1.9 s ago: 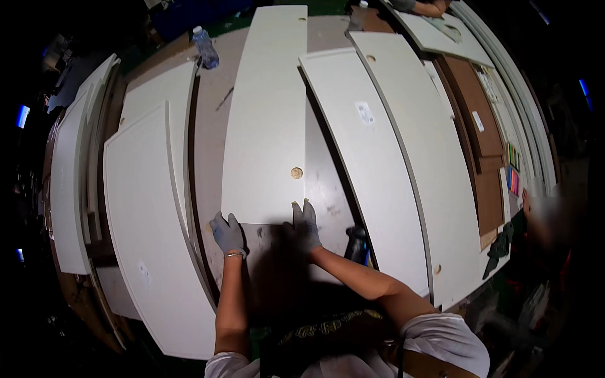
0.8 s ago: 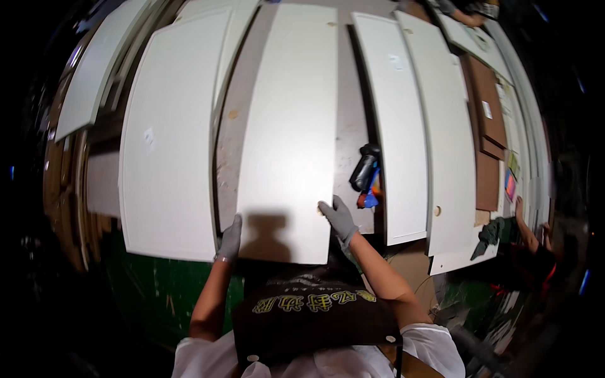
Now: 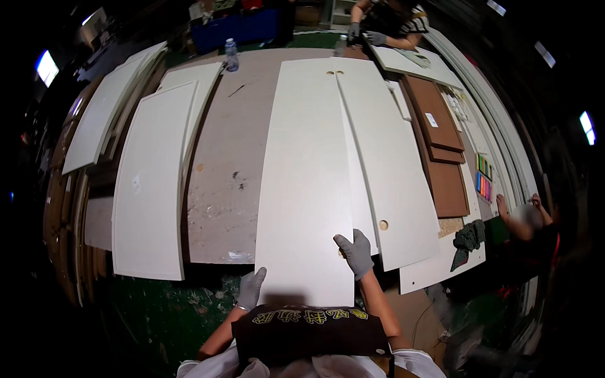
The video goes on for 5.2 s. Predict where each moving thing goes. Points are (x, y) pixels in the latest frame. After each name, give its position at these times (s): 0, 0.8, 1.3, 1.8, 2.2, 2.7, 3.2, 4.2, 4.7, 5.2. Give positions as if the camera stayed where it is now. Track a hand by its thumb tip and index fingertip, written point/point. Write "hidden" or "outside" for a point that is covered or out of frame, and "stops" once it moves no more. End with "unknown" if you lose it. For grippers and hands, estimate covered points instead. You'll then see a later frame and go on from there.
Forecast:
long white panel with hinge holes: (304, 170) (395, 157) (399, 155) (362, 155) stops
white framed cabinet door: (151, 180) (151, 180) (151, 180) (149, 190) (160, 187) (203, 203) (234, 201) (230, 196) stops
white cabinet door with hinge holes: (197, 78) (197, 78) (197, 78) (197, 78) (197, 78) (197, 78) (197, 78) (176, 153) (172, 188) (172, 180)
black handheld barcode scanner: (306, 198) (306, 198) (306, 198) (306, 198) (306, 198) (306, 198) (306, 198) (312, 190) (317, 190) (313, 197)
left hand: (265, 269)/(270, 276) (353, 266)/(349, 272) (382, 252)/(375, 261) (149, 261)/(142, 259) (121, 257)/(120, 261) (171, 281)/(175, 281) (188, 271)/(190, 273) (153, 223)/(162, 220) (160, 276)/(172, 273) (151, 274)/(165, 271)
right hand: (336, 236)/(343, 238) (409, 225)/(410, 233) (435, 219)/(441, 214) (305, 227)/(306, 217) (182, 238)/(190, 236) (258, 251)/(265, 252) (289, 263)/(291, 265) (304, 205)/(312, 196) (311, 196)/(317, 186) (312, 212)/(319, 196)

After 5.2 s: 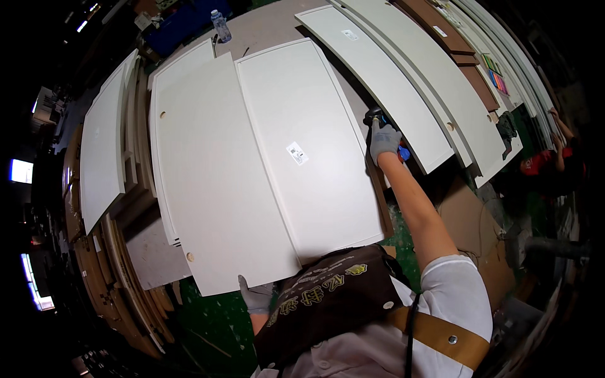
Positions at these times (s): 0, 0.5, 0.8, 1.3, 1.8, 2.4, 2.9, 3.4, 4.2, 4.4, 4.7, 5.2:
white cabinet door with hinge holes: (213, 170) (221, 174) (219, 173) (226, 171) (233, 174) (337, 118) (334, 132) (333, 134) (333, 134) (329, 131) (328, 130) (329, 121)
black handheld barcode scanner: (376, 121) (341, 162) (276, 194) (302, 185) (307, 190) (440, 108) (413, 137) (390, 104) (348, 109) (400, 125) (422, 180) (452, 195)
left hand: (241, 276)/(251, 264) (204, 290)/(212, 279) (191, 275)/(197, 271) (206, 276)/(208, 271) (232, 289)/(229, 279) (339, 229)/(314, 216) (341, 235)/(315, 218) (341, 237)/(318, 221) (341, 236)/(320, 220) (341, 235)/(320, 220) (339, 236)/(317, 220) (332, 231)/(311, 216)
right hand: (378, 137)/(377, 120) (335, 181)/(334, 179) (273, 210)/(273, 212) (293, 199)/(295, 200) (304, 206)/(302, 206) (444, 126)/(431, 128) (418, 142)/(411, 149) (390, 116)/(385, 110) (353, 108)/(354, 118) (399, 134)/(398, 141) (422, 182)/(421, 188) (451, 210)/(441, 203)

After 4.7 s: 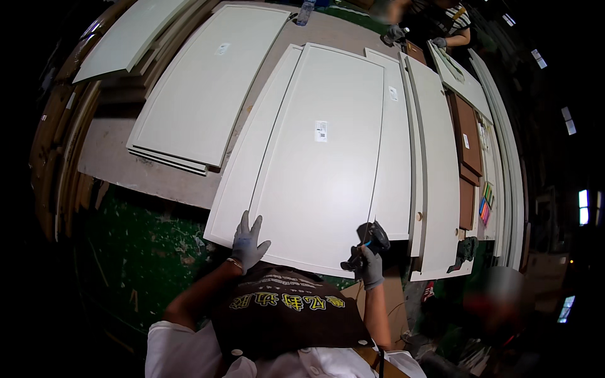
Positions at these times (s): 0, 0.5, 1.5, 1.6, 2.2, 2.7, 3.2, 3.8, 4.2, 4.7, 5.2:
white cabinet door with hinge holes: (320, 154) (319, 144) (227, 125) (234, 124) (278, 134) (289, 135) (293, 135) (285, 150) (282, 157) (288, 155) (285, 127)
black handheld barcode scanner: (369, 244) (394, 259) (299, 154) (301, 151) (335, 177) (343, 182) (353, 180) (350, 186) (351, 183) (341, 214) (313, 173)
left hand: (268, 243)/(259, 217) (265, 234)/(256, 211) (151, 182)/(164, 166) (155, 184)/(166, 169) (186, 194)/(196, 182) (202, 189)/(211, 183) (226, 190)/(227, 197) (228, 196)/(218, 201) (226, 201)/(218, 203) (226, 229)/(216, 213) (170, 180)/(165, 170)
right hand: (367, 246)/(363, 250) (384, 275)/(377, 266) (292, 152)/(288, 155) (291, 147)/(288, 152) (326, 175)/(321, 180) (334, 182)/(331, 186) (345, 182)/(346, 184) (347, 186)/(343, 193) (345, 185)/(343, 190) (335, 216)/(334, 219) (298, 174)/(297, 177)

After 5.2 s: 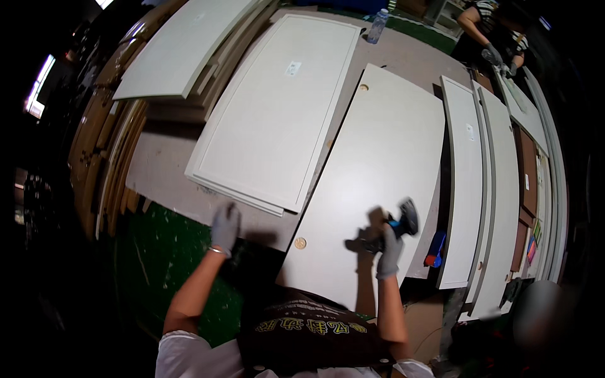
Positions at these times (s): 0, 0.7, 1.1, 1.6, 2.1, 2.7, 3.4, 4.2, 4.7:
white framed cabinet door: (279, 109) (282, 112) (317, 170) (364, 209) (361, 220) (365, 202) (362, 200) (359, 239) (338, 233)
black handheld barcode scanner: (397, 225) (313, 182) (365, 262) (389, 289) (430, 260) (402, 184) (421, 290) (439, 351) (389, 331)
left hand: (238, 215)/(231, 203) (205, 167)/(203, 172) (238, 232)/(239, 237) (277, 249)/(270, 246) (275, 274)/(277, 266) (276, 281)/(277, 272) (378, 120)/(374, 99) (373, 314)/(398, 294) (242, 251)/(256, 253)
right hand: (383, 226)/(380, 227) (305, 185)/(304, 192) (355, 265)/(353, 268) (384, 294)/(381, 295) (430, 264)/(419, 258) (413, 178)/(396, 187) (432, 299)/(414, 287) (445, 358)/(436, 345) (392, 332)/(388, 324)

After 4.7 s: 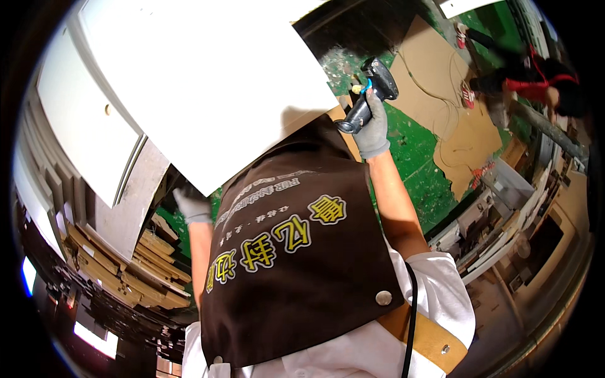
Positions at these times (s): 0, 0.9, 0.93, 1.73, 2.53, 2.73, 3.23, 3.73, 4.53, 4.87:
white framed cabinet door: (213, 71) (213, 40) (209, 40) (151, 22) stops
white cabinet door with hinge holes: (85, 113) (85, 113) (85, 113) (88, 101) (85, 113) (88, 116) (91, 116) (92, 117) (144, 54) (159, 40)
black handheld barcode scanner: (371, 93) (358, 46) (359, 46) (136, 122) (147, 130) (144, 118) (118, 93) (105, 106) (236, 43) (269, 20)
left hand: (175, 184)/(190, 169) (191, 150)/(208, 121) (193, 148)/(210, 120) (113, 185)/(114, 183) (111, 183)/(123, 184) (108, 188)/(124, 181) (109, 195)/(124, 181) (111, 187)/(123, 172) (130, 169)/(144, 157) (144, 153)/(161, 139)
right hand: (373, 90)/(359, 86) (353, 42)/(344, 46) (353, 41)/(345, 45) (132, 131)/(139, 129) (139, 141)/(151, 120) (137, 127)/(146, 115) (112, 98)/(123, 98) (100, 117)/(115, 117) (224, 50)/(231, 56) (259, 24)/(263, 30)

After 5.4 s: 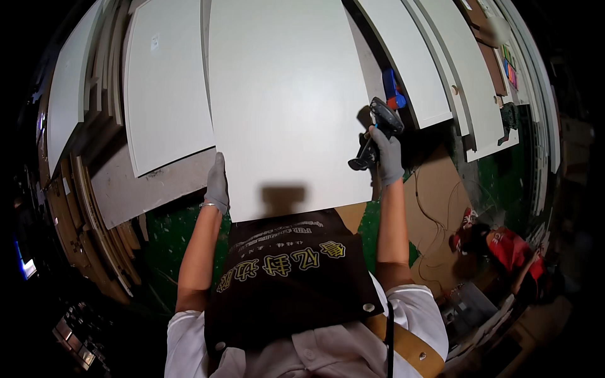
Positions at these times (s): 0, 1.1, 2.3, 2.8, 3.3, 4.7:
white cabinet door with hinge holes: (288, 99) (308, 70) (212, 126) (209, 123) (204, 115) (313, 71)
black handheld barcode scanner: (378, 129) (481, 125) (275, 46) (274, 42) (306, 16) (411, 117)
left hand: (222, 156)/(237, 155) (288, 136)/(283, 166) (148, 123)/(144, 88) (150, 126)/(149, 91) (199, 83)/(190, 40) (237, 117)/(256, 122)
right hand: (373, 131)/(372, 135) (480, 130)/(467, 118) (285, 29)/(263, 43) (284, 22)/(263, 39) (311, 5)/(282, 20) (409, 124)/(400, 114)

